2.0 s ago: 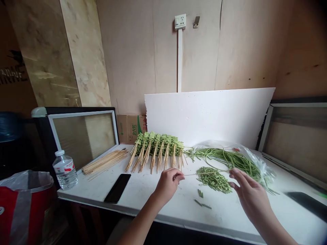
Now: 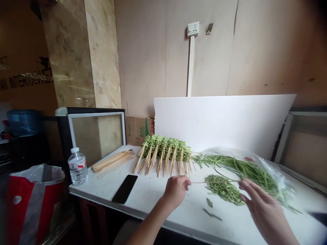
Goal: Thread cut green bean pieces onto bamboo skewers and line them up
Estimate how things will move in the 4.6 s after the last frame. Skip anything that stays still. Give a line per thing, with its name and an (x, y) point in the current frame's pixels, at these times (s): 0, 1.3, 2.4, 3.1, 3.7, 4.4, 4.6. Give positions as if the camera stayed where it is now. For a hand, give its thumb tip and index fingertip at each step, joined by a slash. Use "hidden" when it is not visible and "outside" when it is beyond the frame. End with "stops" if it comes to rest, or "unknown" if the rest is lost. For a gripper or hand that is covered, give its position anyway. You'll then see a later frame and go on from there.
bamboo skewer: (211, 182) (209, 184) (208, 184) (209, 185) (211, 188) (215, 190) (216, 193)
green bean piece: hidden (248, 181) (243, 181) (243, 182) (233, 186) (227, 189) (223, 192)
left hand: (184, 183)/(191, 186) (188, 182)/(191, 189) (187, 183)/(190, 190) (190, 184)/(192, 188) (189, 185)/(193, 191) (194, 190)/(197, 198) (197, 191)/(199, 202)

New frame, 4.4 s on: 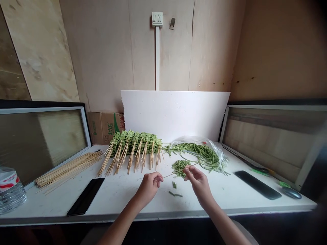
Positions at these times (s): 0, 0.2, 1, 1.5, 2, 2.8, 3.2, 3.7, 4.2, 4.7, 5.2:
bamboo skewer: (177, 172) (178, 174) (177, 174) (169, 167) (173, 170) (172, 171) (172, 171) (175, 174) (170, 168) (169, 167) (173, 169)
green bean piece: (184, 169) (182, 172) (176, 174) (170, 165) (173, 169) (173, 169) (173, 170) (172, 168) (171, 166) (170, 166) (173, 167)
green bean piece: (178, 195) (178, 195) (178, 195) (187, 179) (195, 163) (194, 164) (192, 164) (179, 173) hidden hidden hidden
green bean piece: (176, 186) (176, 186) (176, 186) (176, 186) (176, 186) (176, 186) (176, 186) (176, 186) (176, 184) (181, 173) (195, 162)
left hand: (160, 177)/(163, 183) (163, 177)/(164, 186) (164, 179)/(165, 185) (157, 173)/(159, 178) (158, 173)/(160, 179) (156, 174)/(159, 179) (155, 176)/(160, 179) (160, 179)/(165, 183) (155, 173)/(159, 177) stops
right hand: (184, 169)/(183, 172) (182, 171)/(181, 174) (178, 174)/(176, 175) (178, 189)/(179, 192) (197, 162)/(192, 164) (196, 163)/(191, 164) (193, 165)/(189, 166) (180, 172)/(178, 173) (177, 185)/(175, 183) (181, 174)/(180, 174) (198, 162)/(196, 161)

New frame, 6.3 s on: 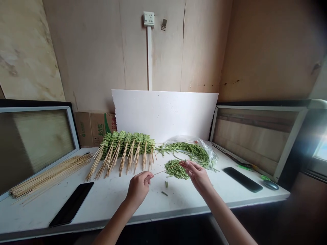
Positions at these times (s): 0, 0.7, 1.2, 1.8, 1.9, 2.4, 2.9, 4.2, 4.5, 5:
green bean piece: (184, 161) (183, 163) (173, 172) hidden hidden hidden hidden hidden hidden hidden
green bean piece: (167, 184) (167, 184) (167, 184) (167, 183) (166, 183) (175, 173) (185, 162) stops
left hand: (148, 175)/(153, 179) (147, 178)/(153, 180) (151, 179)/(157, 181) (146, 174)/(150, 177) (146, 174)/(150, 177) (147, 173)/(150, 176) (149, 174)/(152, 177) (146, 176)/(151, 178) (145, 177)/(150, 179) (143, 180)/(152, 178)
right hand: (186, 162)/(184, 161) (186, 162)/(182, 162) (174, 171)/(172, 171) (166, 185)/(165, 184) (167, 185)/(165, 184) (175, 172)/(174, 173) (186, 163)/(183, 163) (187, 165)/(183, 164) (186, 165)/(182, 165) (186, 162)/(184, 163)

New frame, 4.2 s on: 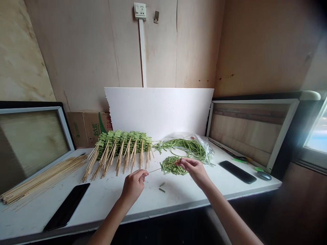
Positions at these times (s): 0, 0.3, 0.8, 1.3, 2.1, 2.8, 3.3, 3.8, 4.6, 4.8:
green bean piece: (180, 160) (180, 160) (179, 158) (170, 167) hidden hidden hidden hidden hidden hidden
green bean piece: (162, 184) (162, 184) (162, 184) (162, 184) (164, 182) (180, 159) (180, 159) (180, 160) (177, 163) (177, 163)
right hand: (183, 161)/(180, 160) (182, 161)/(179, 161) (182, 158)/(180, 159) (170, 166)/(170, 171) (167, 181)/(165, 183) (182, 157)/(179, 158) (183, 158)/(179, 159) (182, 158)/(179, 161) (178, 163)/(177, 165) (177, 163)/(176, 166)

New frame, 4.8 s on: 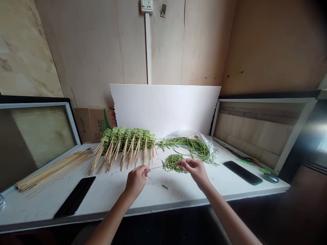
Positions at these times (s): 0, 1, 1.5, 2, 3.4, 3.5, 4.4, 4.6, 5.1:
bamboo skewer: (162, 166) (164, 165) (160, 163) (163, 165) (164, 167) (166, 168) (156, 166) (152, 172) (138, 175)
green bean piece: (163, 165) (164, 164) (161, 162) (164, 163) (165, 166) (166, 166) (158, 165) (154, 172) (139, 174)
green bean piece: (181, 161) (170, 168) hidden hidden hidden hidden hidden hidden hidden
green bean piece: (165, 186) (165, 186) (167, 177) (184, 159) (179, 162) (174, 166) hidden hidden hidden
left hand: (143, 172)/(150, 173) (146, 170)/(151, 173) (146, 168)/(149, 171) (147, 169)/(151, 172) (146, 173)/(152, 174) (147, 173)/(154, 174) (142, 170)/(145, 174) (138, 172)/(139, 178) (127, 175)/(124, 179)
right hand: (182, 161)/(180, 164) (172, 169)/(170, 169) (168, 176)/(168, 178) (186, 157)/(182, 159) (179, 163)/(178, 164) (175, 165)/(175, 167) (177, 166)/(176, 165) (188, 156)/(188, 156) unknown

